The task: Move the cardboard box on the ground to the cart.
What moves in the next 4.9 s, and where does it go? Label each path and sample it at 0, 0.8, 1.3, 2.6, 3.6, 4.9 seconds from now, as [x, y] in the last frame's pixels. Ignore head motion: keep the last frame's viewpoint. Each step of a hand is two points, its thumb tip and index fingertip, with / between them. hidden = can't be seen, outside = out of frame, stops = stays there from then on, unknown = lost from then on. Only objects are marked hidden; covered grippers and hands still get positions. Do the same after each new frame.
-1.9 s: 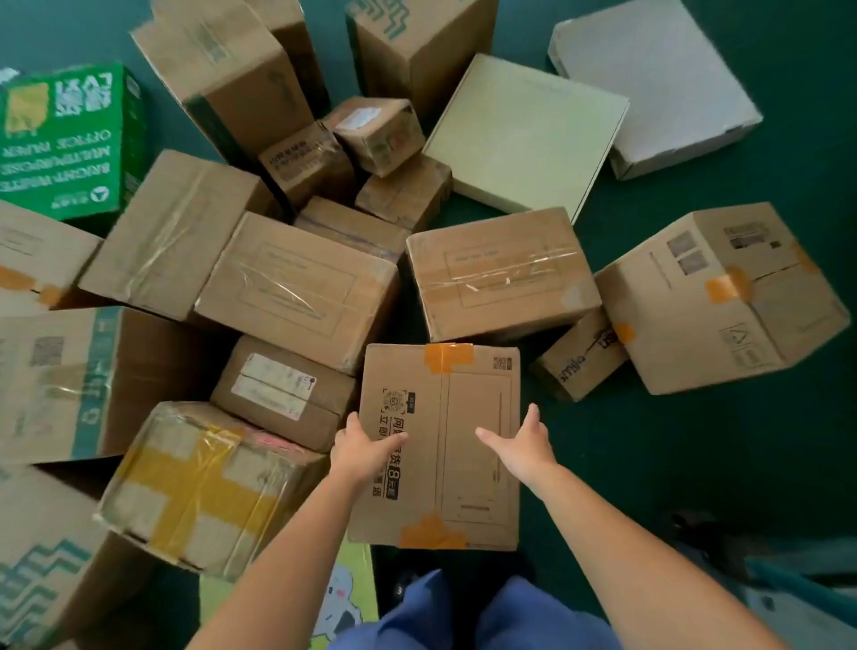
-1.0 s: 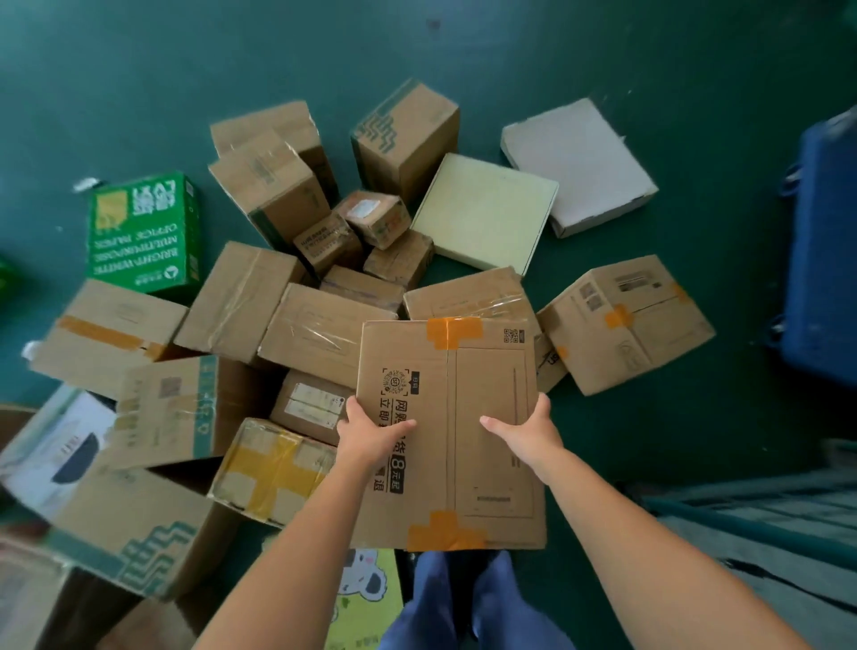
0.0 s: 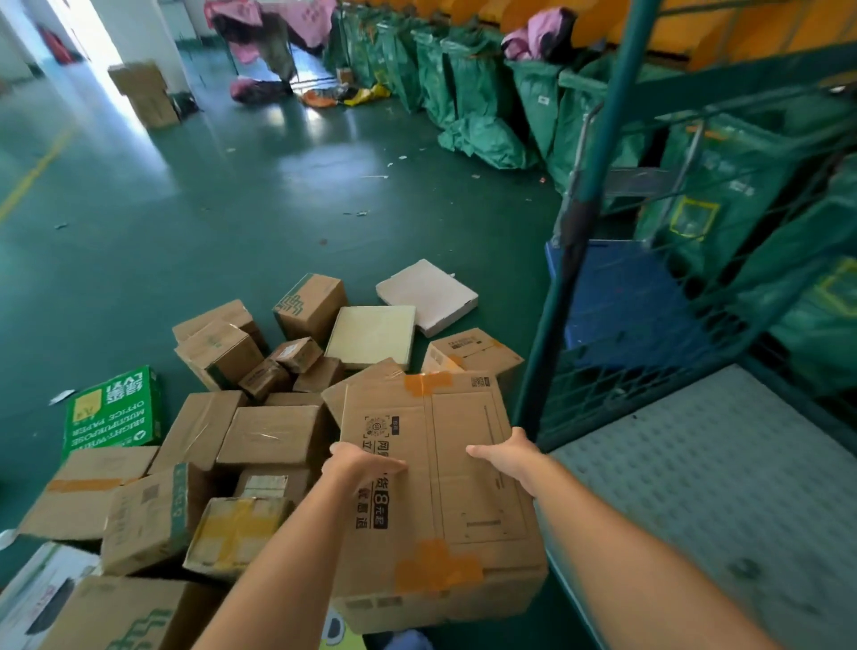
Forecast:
cardboard box with orange tape: [437, 493] [731, 521] outside outside [793, 400] [755, 396]
left hand: [408, 468]/[342, 455] [760, 489]/[678, 425] outside outside [804, 352]/[779, 335] [817, 321]/[819, 315]
right hand: [473, 446]/[525, 430] outside outside outside outside outside

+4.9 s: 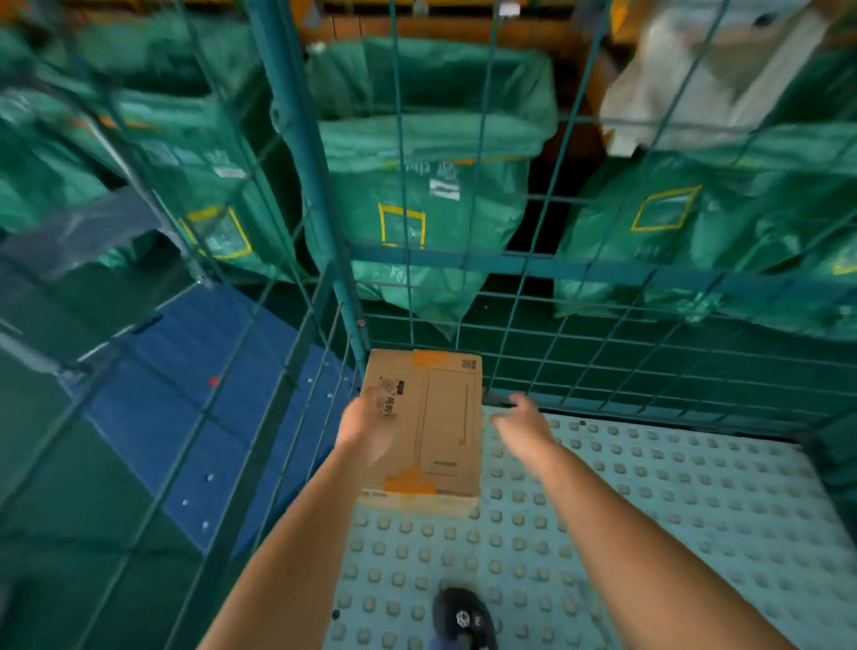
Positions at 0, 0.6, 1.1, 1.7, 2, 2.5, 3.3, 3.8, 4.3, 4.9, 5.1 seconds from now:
left hand: [387, 412]/[383, 386] outside unknown
right hand: [500, 420]/[516, 392] outside outside unknown

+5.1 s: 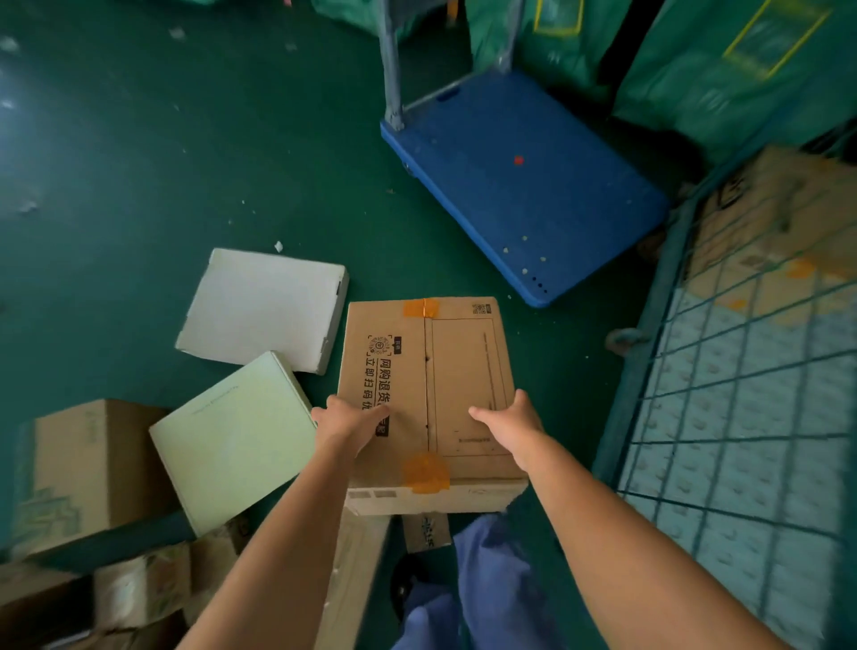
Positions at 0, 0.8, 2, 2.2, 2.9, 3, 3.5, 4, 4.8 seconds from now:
cardboard box with orange tape: [428, 402] outside outside outside outside outside outside outside [848, 186]
left hand: [389, 409]/[350, 408] outside outside outside outside outside outside outside outside
right hand: [475, 406]/[525, 388] outside/[517, 641] outside outside outside outside outside outside outside

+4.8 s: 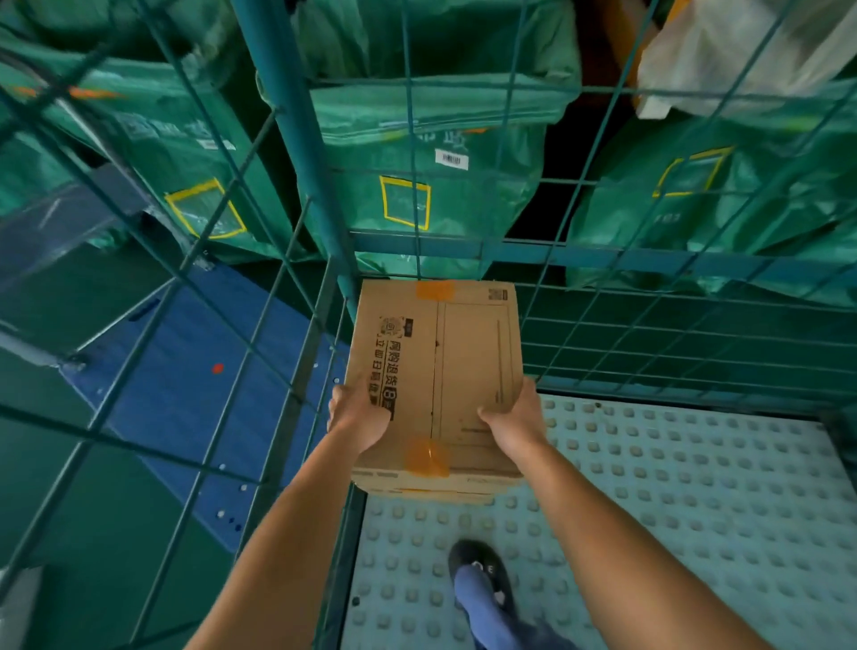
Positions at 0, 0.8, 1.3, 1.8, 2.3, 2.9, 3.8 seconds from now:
left hand: [373, 415]/[374, 372] [366, 418]/[372, 398] outside/[340, 637] outside unknown
right hand: [479, 407]/[528, 375] [500, 419]/[541, 389] outside/[587, 581] outside outside unknown

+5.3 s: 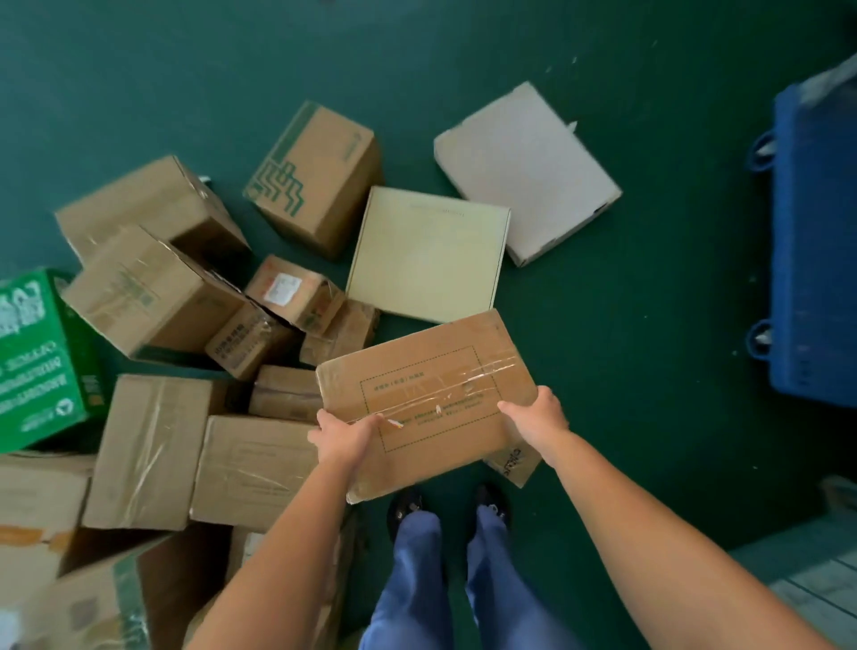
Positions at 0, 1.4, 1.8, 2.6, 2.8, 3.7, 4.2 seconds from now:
long cardboard box with clear tape: [428, 402] outside outside outside outside outside outside
left hand: [380, 414]/[332, 414] outside outside outside outside outside outside
right hand: [500, 401]/[529, 394] outside outside unknown

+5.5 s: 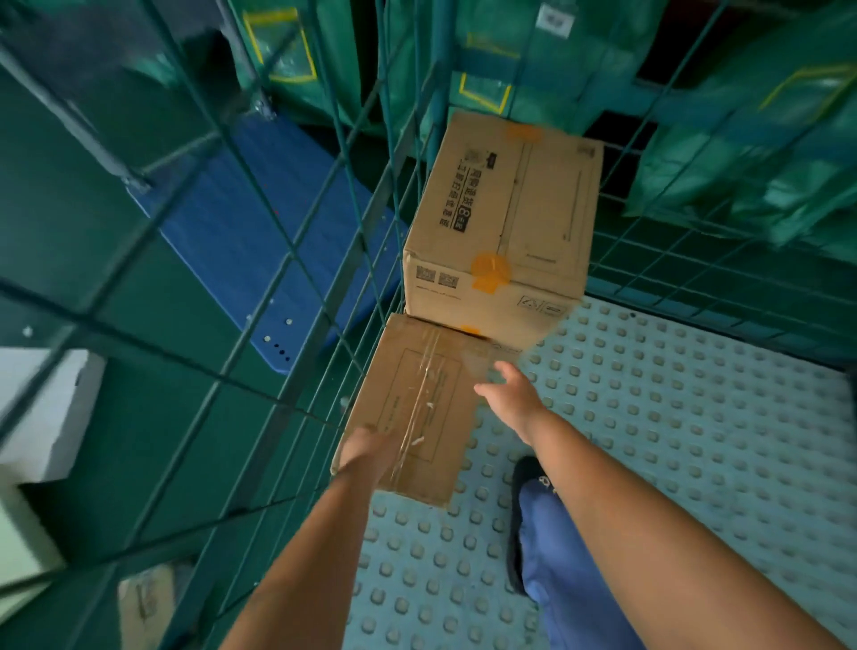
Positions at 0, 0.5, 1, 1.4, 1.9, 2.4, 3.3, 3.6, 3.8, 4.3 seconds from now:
right hand: [481, 384]/[498, 361] [541, 531]/[547, 489] outside outside unknown

